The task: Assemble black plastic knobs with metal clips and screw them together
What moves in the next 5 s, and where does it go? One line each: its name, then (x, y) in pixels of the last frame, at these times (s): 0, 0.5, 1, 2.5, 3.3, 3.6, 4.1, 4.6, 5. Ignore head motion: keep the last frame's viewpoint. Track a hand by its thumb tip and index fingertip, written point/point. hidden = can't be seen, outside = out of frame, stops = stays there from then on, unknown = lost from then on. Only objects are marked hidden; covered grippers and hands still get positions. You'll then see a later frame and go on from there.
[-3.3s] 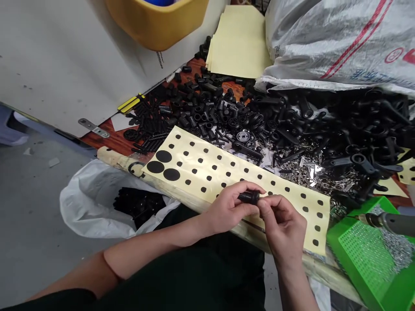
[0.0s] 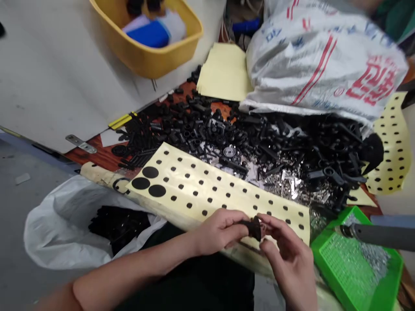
black plastic knob stem with metal clip: (253, 228) (256, 228) (269, 210) (277, 212) (272, 212) (276, 218) (281, 228) (276, 225) (284, 235)
black plastic lever handle with ring end: (233, 166) (233, 166) (233, 166) (264, 208) (261, 212) (264, 217) (271, 226) (271, 219) (279, 227)
left hand: (252, 229)/(250, 237) (253, 218)/(241, 241) (225, 164)/(228, 160) (270, 216)/(270, 194) (273, 216)/(270, 196) (277, 223)/(280, 206) (278, 234)/(286, 214) (278, 223)/(283, 219) (286, 235)/(296, 225)

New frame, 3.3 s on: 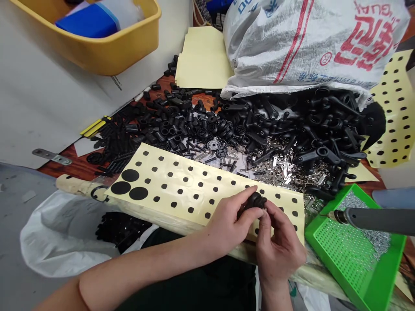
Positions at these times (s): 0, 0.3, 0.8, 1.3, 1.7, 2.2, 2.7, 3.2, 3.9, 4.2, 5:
black plastic knob stem with metal clip: (259, 203) (262, 209) (267, 220) (260, 218) (264, 229) (273, 243) (265, 230) (270, 239) (269, 220) (264, 213) (264, 212)
black plastic lever handle with ring end: (249, 204) (251, 209) (259, 218) (258, 211) (265, 221) (273, 235) (272, 226) (277, 238) (260, 219) (253, 215) (253, 215)
left hand: (258, 207)/(257, 186) (262, 215)/(266, 196) (263, 226)/(272, 205) (261, 215)/(269, 210) (264, 229)/(277, 217) (277, 251)/(284, 231) (267, 227)/(271, 216) (271, 241)/(277, 227) (272, 237)/(271, 203) (256, 224)/(261, 196) (254, 221)/(258, 195)
right hand: (260, 216)/(267, 206) (274, 216)/(270, 204) (268, 217)/(265, 208) (264, 217)/(262, 209) (271, 237)/(275, 224) (278, 248)/(278, 233) (268, 238)/(280, 224) (270, 246)/(279, 233) (281, 225)/(279, 213) (264, 222)/(272, 215) (267, 220)/(269, 218)

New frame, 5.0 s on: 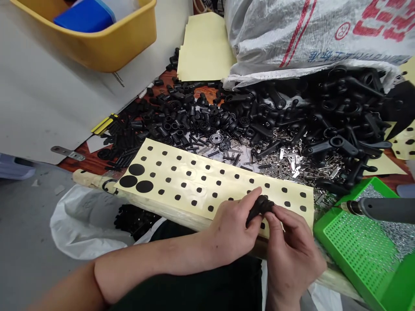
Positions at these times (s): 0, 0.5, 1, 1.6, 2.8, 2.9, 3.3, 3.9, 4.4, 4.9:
black plastic knob stem with metal clip: (267, 206) (270, 210) (267, 220) (277, 241) (275, 228) (275, 231) (278, 234) (279, 224) (270, 215) (286, 214)
black plastic lever handle with ring end: (255, 209) (259, 213) (254, 217) (275, 232) (283, 227) (284, 231) (283, 230) (270, 228) (261, 216) (243, 192)
left hand: (256, 215)/(262, 188) (260, 219)/(266, 193) (264, 228)/(270, 208) (285, 248)/(293, 232) (280, 226)/(275, 213) (281, 227)/(274, 215) (283, 239)/(275, 223) (288, 241)/(283, 210) (273, 231)/(272, 199) (258, 202)/(250, 176)
right hand: (270, 214)/(272, 212) (272, 214)/(275, 213) (275, 232)/(278, 218) (285, 245)/(290, 235) (279, 234)/(291, 228) (280, 235)/(290, 229) (285, 240)/(287, 228) (290, 223)/(279, 215) (277, 224)/(282, 216) (296, 221)/(295, 217)

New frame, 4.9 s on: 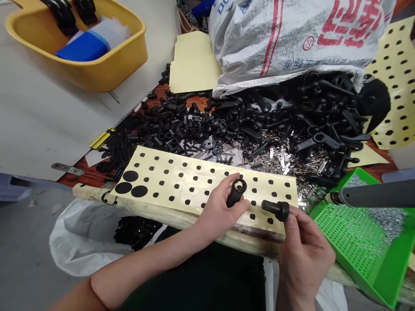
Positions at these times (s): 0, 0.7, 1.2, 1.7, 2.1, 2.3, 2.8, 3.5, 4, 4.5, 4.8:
black plastic knob stem with metal clip: (277, 209) (271, 217) (268, 220) (263, 214) (262, 216) (263, 219) (257, 211) (269, 210) (260, 207) (261, 211) (266, 218)
black plastic lever handle with ring end: (236, 192) (246, 204) (247, 209) (242, 202) (243, 205) (244, 207) (238, 201) (242, 204) (248, 209) (252, 210) (257, 216)
left hand: (250, 199)/(242, 177) (268, 218)/(256, 211) (263, 220)/(253, 220) (261, 211)/(250, 210) (261, 218)/(250, 212) (260, 221)/(251, 218) (257, 213)/(251, 209) (257, 215)/(255, 205) (258, 218)/(255, 193) (259, 215)/(260, 193) (262, 223)/(266, 197)
right hand: (286, 215)/(285, 211) (268, 224)/(274, 207) (265, 227)/(271, 211) (262, 219)/(265, 204) (259, 222)/(263, 207) (259, 226)/(264, 211) (265, 219)/(267, 204) (279, 216)/(282, 209) (266, 214)/(264, 209) (273, 219)/(272, 207) (268, 218)/(263, 207)

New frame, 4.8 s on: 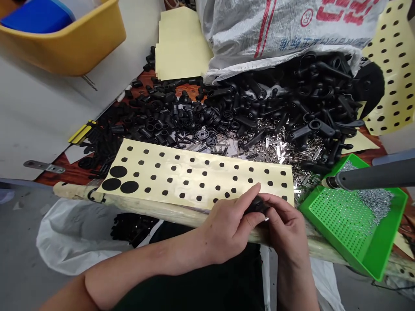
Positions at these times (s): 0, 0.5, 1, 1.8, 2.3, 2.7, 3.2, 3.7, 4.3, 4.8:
black plastic knob stem with metal clip: (262, 207) (268, 215) (268, 217) (266, 219) (269, 222) (266, 218) (266, 227) (261, 230) (255, 201) (260, 199)
black plastic lever handle with ring end: (253, 206) (259, 212) (260, 215) (257, 215) (261, 217) (259, 215) (260, 220) (256, 222) (242, 209) (249, 197)
left hand: (258, 212)/(261, 186) (264, 221)/(270, 196) (263, 228)/(276, 202) (262, 226)/(270, 201) (267, 228)/(276, 197) (262, 229)/(273, 199) (267, 237)/(282, 195) (263, 235)/(277, 208) (247, 188)/(255, 182) (257, 211)/(247, 177)
right hand: (264, 207)/(259, 196) (271, 215)/(264, 202) (270, 218)/(264, 205) (271, 218)/(267, 203) (277, 223)/(265, 204) (266, 222)/(264, 208) (270, 233)/(270, 211) (265, 233)/(271, 214) (254, 211)/(265, 198) (262, 207)/(264, 202)

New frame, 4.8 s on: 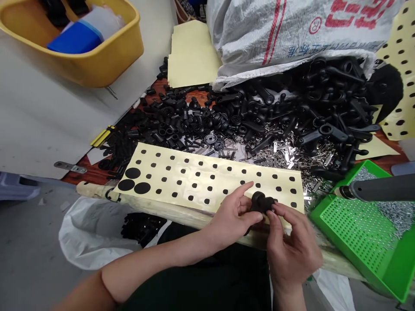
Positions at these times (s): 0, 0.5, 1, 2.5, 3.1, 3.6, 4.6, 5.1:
black plastic knob stem with metal clip: (268, 204) (266, 204) (271, 207) (271, 216) (272, 215) (267, 211) (269, 223) (286, 212)
black plastic lever handle with ring end: (257, 202) (256, 202) (262, 203) (271, 205) (268, 203) (263, 202) (272, 217) (268, 228)
left hand: (265, 216)/(255, 182) (265, 216)/(266, 186) (267, 218)/(270, 191) (265, 208)/(282, 193) (268, 206)/(274, 185) (270, 211)/(272, 196) (266, 219)/(289, 209) (288, 215)/(285, 197)
right hand: (271, 212)/(272, 208) (268, 215)/(274, 210) (269, 219)/(277, 215) (264, 225)/(269, 226) (269, 225)/(276, 227) (266, 224)/(274, 221) (273, 227)/(281, 219) (292, 213)/(287, 208)

